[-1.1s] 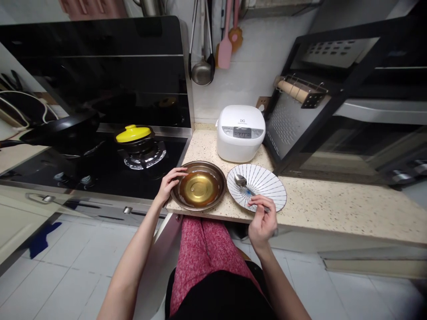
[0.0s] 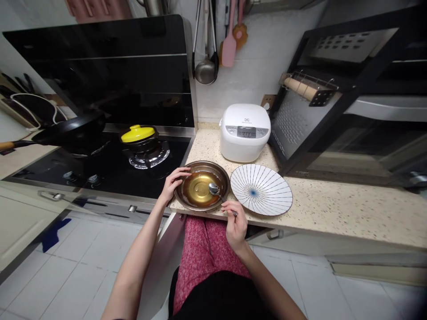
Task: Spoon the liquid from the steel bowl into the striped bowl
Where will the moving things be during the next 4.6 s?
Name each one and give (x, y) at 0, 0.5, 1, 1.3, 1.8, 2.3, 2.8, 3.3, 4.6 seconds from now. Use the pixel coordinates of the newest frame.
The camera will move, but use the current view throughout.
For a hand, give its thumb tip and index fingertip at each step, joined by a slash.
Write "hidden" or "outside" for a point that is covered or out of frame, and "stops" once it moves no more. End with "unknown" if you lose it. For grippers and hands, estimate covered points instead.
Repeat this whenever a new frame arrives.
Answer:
metal spoon: (220, 196) (217, 196) (222, 193) (232, 190) (251, 189) (252, 190) (227, 193) (216, 196) (226, 191)
right hand: (231, 209)/(224, 212) (229, 205)/(222, 207) (238, 207)/(232, 210) (252, 206)/(245, 207) (268, 208)/(261, 207) (258, 211)/(249, 208) (243, 210)/(236, 211) (227, 204)/(220, 209) (245, 207)/(238, 208)

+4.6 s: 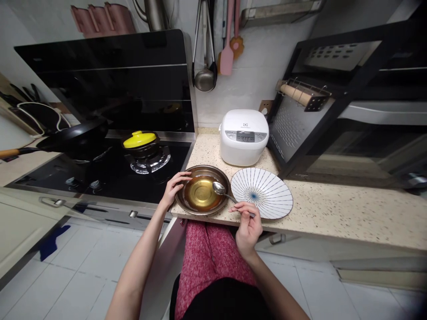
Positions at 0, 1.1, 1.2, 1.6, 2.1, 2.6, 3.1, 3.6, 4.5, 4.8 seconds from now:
metal spoon: (227, 195) (251, 192) (251, 193) (231, 195) (218, 199) (217, 198) (220, 197) (233, 193) (250, 192) (248, 193)
right hand: (246, 210)/(239, 212) (255, 213)/(246, 209) (255, 213)/(246, 211) (245, 215)/(238, 215) (228, 209)/(221, 213) (231, 207)/(225, 209) (237, 209)/(230, 211) (255, 209)/(248, 210) stops

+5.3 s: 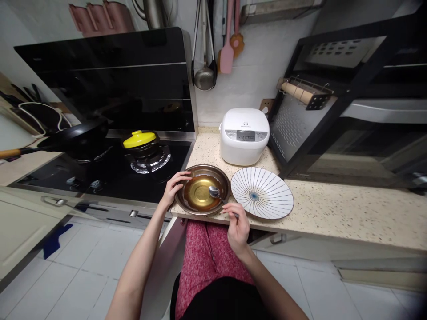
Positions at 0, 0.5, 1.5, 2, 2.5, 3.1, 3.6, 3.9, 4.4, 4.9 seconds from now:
metal spoon: (221, 199) (220, 200) (229, 194) (247, 189) (250, 190) (245, 191) (221, 198) (219, 199) (218, 198) (229, 192)
right hand: (232, 212)/(225, 213) (228, 209)/(222, 212) (245, 211)/(237, 211) (263, 208)/(256, 206) (260, 209)/(250, 205) (255, 211)/(248, 210) (230, 209)/(222, 212) (228, 208)/(221, 211) (234, 208)/(227, 210) (248, 207)/(241, 207)

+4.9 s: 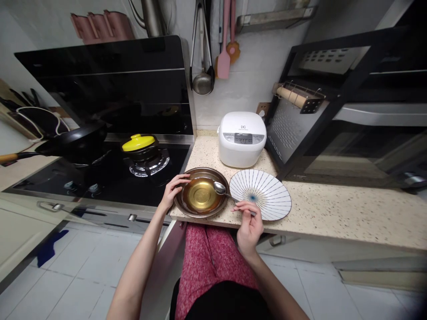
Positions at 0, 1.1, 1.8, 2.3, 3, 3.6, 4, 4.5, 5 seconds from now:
metal spoon: (228, 195) (249, 191) (219, 200) (217, 202) (221, 197) (244, 193) (248, 194) (249, 194) (224, 200)
right hand: (247, 209)/(239, 209) (259, 211)/(250, 208) (233, 212)/(225, 215) (228, 210)/(221, 213) (240, 211)/(232, 213) (261, 209)/(254, 209) (257, 212)/(250, 209) (257, 213)/(250, 210) (239, 213)/(231, 215)

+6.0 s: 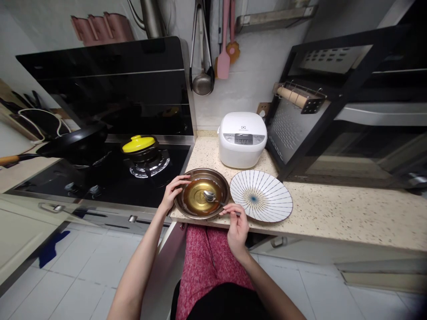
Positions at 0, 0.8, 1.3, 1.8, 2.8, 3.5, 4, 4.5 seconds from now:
metal spoon: (218, 202) (239, 194) (248, 195) (248, 192) (218, 202) (216, 203) (224, 198) (245, 194)
right hand: (234, 211)/(227, 213) (261, 210)/(255, 211) (258, 215)/(250, 211) (256, 216)/(246, 211) (229, 213)/(222, 216) (233, 212)/(225, 213) (244, 211)/(237, 212) (264, 210)/(256, 210)

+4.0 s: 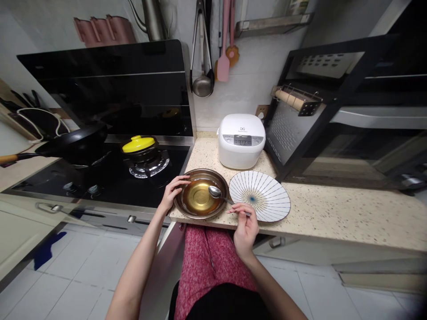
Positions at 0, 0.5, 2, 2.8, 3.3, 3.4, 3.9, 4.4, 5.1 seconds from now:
metal spoon: (223, 198) (244, 194) (218, 203) (215, 203) (227, 200) (231, 198) (248, 195) (248, 195) (229, 198)
right hand: (243, 210)/(236, 211) (263, 209)/(255, 209) (232, 213)/(225, 215) (231, 212)/(224, 214) (246, 213)/(238, 215) (252, 212)/(244, 213) (263, 211)/(254, 210) (256, 215)/(247, 208) (246, 213)/(238, 214)

